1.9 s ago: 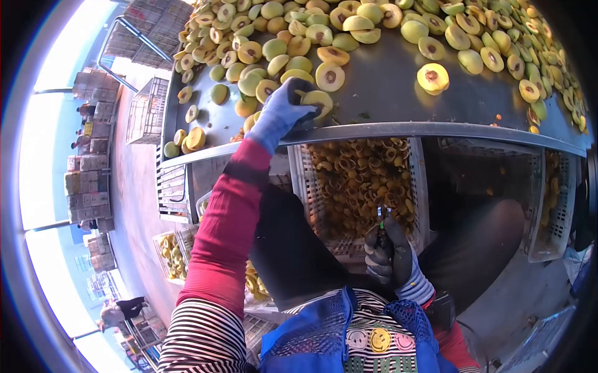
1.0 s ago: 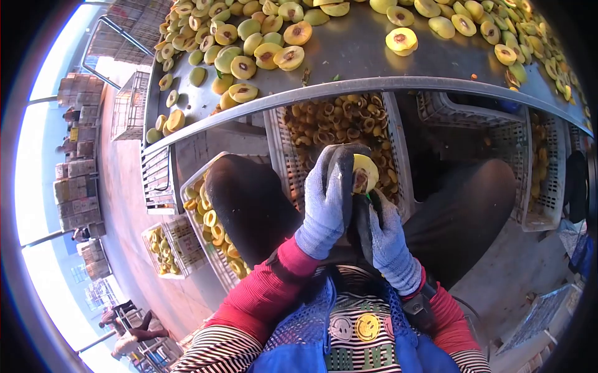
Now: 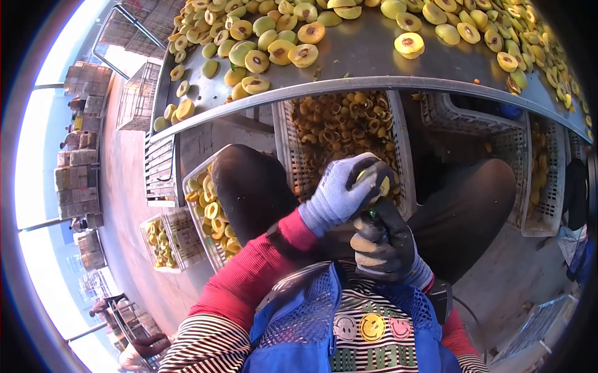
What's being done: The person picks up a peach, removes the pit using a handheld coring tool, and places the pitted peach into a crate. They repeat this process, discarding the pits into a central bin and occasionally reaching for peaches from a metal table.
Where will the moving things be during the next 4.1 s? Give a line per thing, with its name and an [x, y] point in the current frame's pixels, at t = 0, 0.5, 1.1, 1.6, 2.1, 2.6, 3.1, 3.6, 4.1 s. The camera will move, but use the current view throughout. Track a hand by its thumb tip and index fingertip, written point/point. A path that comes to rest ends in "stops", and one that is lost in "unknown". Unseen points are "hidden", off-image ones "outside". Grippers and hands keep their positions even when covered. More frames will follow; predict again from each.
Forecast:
coring tool with green collar: [373, 215] [392, 201] [358, 187] [382, 150] [369, 176] [368, 190] [367, 203] [360, 174] [354, 166]
peach half: [376, 185] [355, 184] hidden hidden hidden hidden hidden hidden hidden
peach half: [255, 85] [255, 85] [254, 84] [331, 113] [357, 156] [371, 176] [206, 169] hidden hidden
peach half: [240, 91] [240, 91] [240, 91] [240, 91] [240, 91] [240, 91] [240, 91] [267, 97] [318, 111]
peach pit: hidden hidden hidden hidden [354, 157] [360, 171] [365, 184] [359, 159] [385, 128]
left hand: [378, 177]/[381, 169] [339, 164]/[352, 163] [256, 86]/[237, 81] [336, 98]/[330, 94] [349, 136]/[356, 128] [366, 160]/[374, 154] [202, 162]/[208, 154] [264, 83]/[242, 71] [304, 119]/[312, 92]
right hand: [385, 198]/[379, 230] [401, 194]/[394, 227] [367, 180]/[357, 208] [379, 154]/[365, 167] [360, 188]/[366, 168] [367, 214]/[355, 222] [380, 190]/[374, 227] [369, 169]/[351, 191] [359, 154]/[338, 178]

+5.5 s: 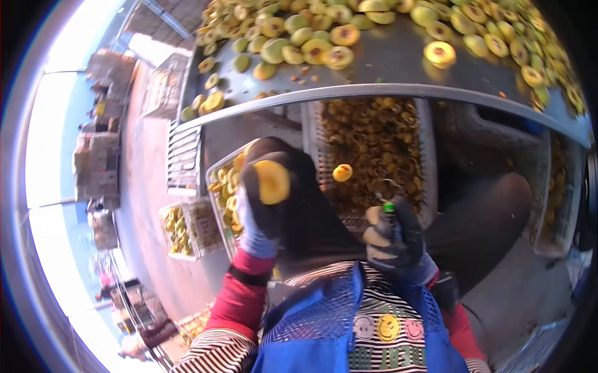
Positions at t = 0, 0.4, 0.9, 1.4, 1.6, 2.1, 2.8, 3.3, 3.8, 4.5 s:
coring tool with green collar: [388, 206] [372, 187] [358, 189] hidden hidden hidden [365, 176] [371, 168] [384, 174] [413, 135]
left hand: [271, 181]/[275, 163] [242, 160]/[227, 147] [255, 218]/[246, 208] [243, 178]/[233, 168] [249, 180]/[234, 164] [266, 259]/[251, 248] [263, 13]/[243, 10] [347, 50]/[350, 30] [311, 54]/[293, 48] [368, 133]/[373, 135]
right hand: [400, 196]/[388, 227] [385, 178]/[368, 199] [365, 177]/[358, 202] [374, 186]/[371, 206] [377, 189]/[373, 208] [374, 196]/[373, 215] [362, 182]/[359, 196] [372, 170]/[366, 189] [386, 172]/[377, 192] [393, 148]/[398, 142]

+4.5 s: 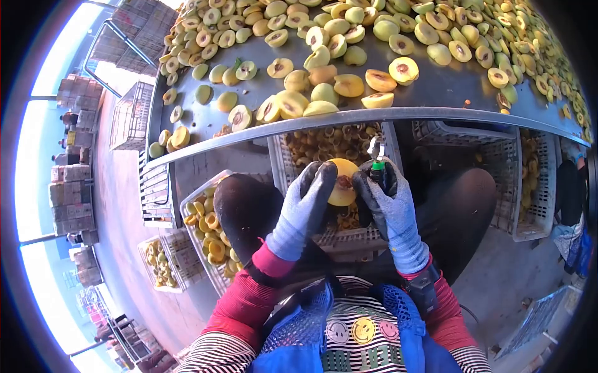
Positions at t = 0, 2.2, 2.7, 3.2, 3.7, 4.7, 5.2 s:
coring tool with green collar: [377, 166] [360, 246] [345, 221] [358, 200] [372, 197] [348, 231] [351, 206]
peach half: [341, 182] [338, 217] hidden hidden hidden hidden hidden
peach half: [320, 110] [320, 110] [320, 110] [333, 100] [366, 173] [260, 206] hidden
peach pit: [344, 182] [357, 226] hidden hidden hidden hidden hidden
left hand: [333, 170]/[338, 169] [327, 211]/[338, 204] [274, 152]/[258, 126] [338, 106]/[335, 86] [356, 152]/[368, 154] [225, 204]/[241, 188] [279, 111]/[266, 91]
right hand: [359, 181]/[363, 174] [368, 231]/[362, 266] [358, 217]/[346, 236] [363, 210]/[348, 221] [365, 205]/[365, 188] [359, 220]/[353, 248] [359, 200]/[348, 228]

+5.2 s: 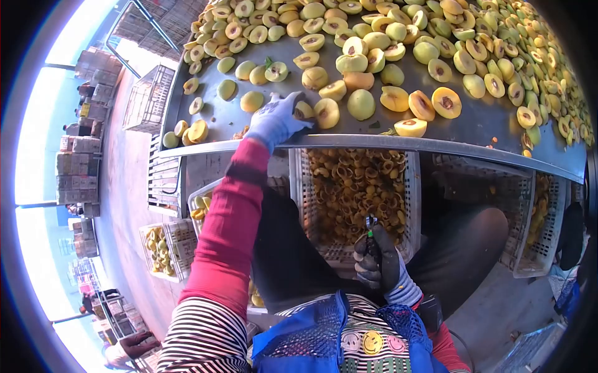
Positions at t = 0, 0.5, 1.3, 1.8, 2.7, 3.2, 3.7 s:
coring tool with green collar: [370, 233] [378, 215] [366, 274] [351, 278] [353, 247] [378, 210] [389, 219]
peach half: [302, 110] [356, 194] [369, 243] [354, 252] hidden hidden hidden
peach half: [265, 122] [265, 122] [265, 122] [265, 122] [265, 122] [349, 184] [350, 222]
left hand: [308, 122]/[297, 97] [362, 182]/[351, 176] [370, 231]/[376, 228] [356, 242]/[357, 233] [251, 141]/[235, 133] [357, 186]/[349, 171] [343, 206]/[357, 212]
right hand: [379, 227]/[364, 254] [359, 232]/[373, 211] [378, 259]/[365, 292] [363, 264]/[360, 297] [364, 236]/[350, 264] [360, 221]/[378, 192] [371, 229]/[380, 212]

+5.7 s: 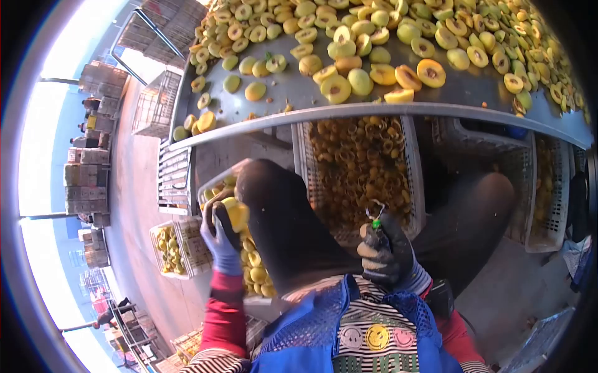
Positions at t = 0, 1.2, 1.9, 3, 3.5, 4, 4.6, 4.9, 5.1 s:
coring tool with green collar: [376, 224] [426, 161] hidden [367, 205] [378, 182] [361, 189] [373, 233] [379, 208] [383, 202]
peach half: [335, 89] [392, 115] [391, 184] hidden hidden hidden hidden hidden hidden
peach half: [255, 90] [255, 90] [255, 90] [255, 90] [260, 88] [349, 172] [363, 203] [330, 197] hidden
left hand: [239, 211]/[228, 199] [395, 99]/[389, 100] [382, 167]/[390, 165] [262, 93]/[252, 79] [268, 92]/[258, 86] [340, 155]/[346, 152] [356, 193]/[360, 183] [325, 196]/[325, 175] [217, 197]/[215, 197]
right hand: [385, 215]/[374, 237] [422, 169]/[408, 175] [384, 214]/[372, 214] [374, 198]/[359, 222] [384, 182]/[366, 205] [352, 201]/[358, 182] [386, 216]/[377, 252] [393, 200]/[382, 226] [392, 195]/[374, 220]

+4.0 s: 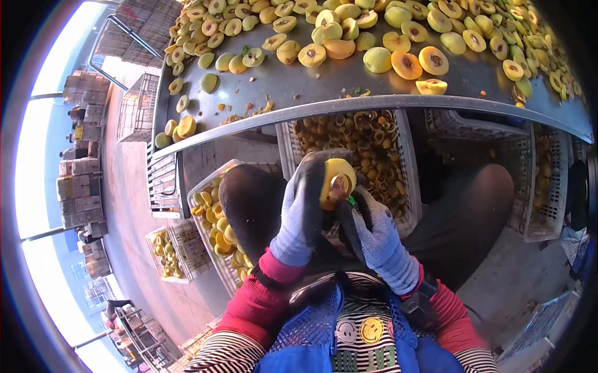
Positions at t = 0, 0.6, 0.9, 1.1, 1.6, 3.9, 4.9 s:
coring tool with green collar: [350, 200] [365, 248] [372, 215] [376, 208] [380, 184] hidden [386, 257]
peach half: [336, 182] [355, 210] [317, 212] hidden hidden hidden hidden
peach half: [312, 55] [312, 55] [312, 55] [312, 55] [322, 53] [368, 219] [383, 228]
left hand: [325, 165]/[333, 158] [347, 200]/[350, 186] [311, 210]/[310, 186] [202, 210]/[200, 209] [331, 61]/[316, 48] [370, 220]/[367, 201] [371, 205]/[396, 216]
right hand: [342, 212]/[347, 192] [379, 228]/[370, 269] [386, 204]/[375, 234] [386, 200]/[366, 227] [386, 184]/[369, 204] [400, 279]/[414, 306] [401, 253]/[394, 277]

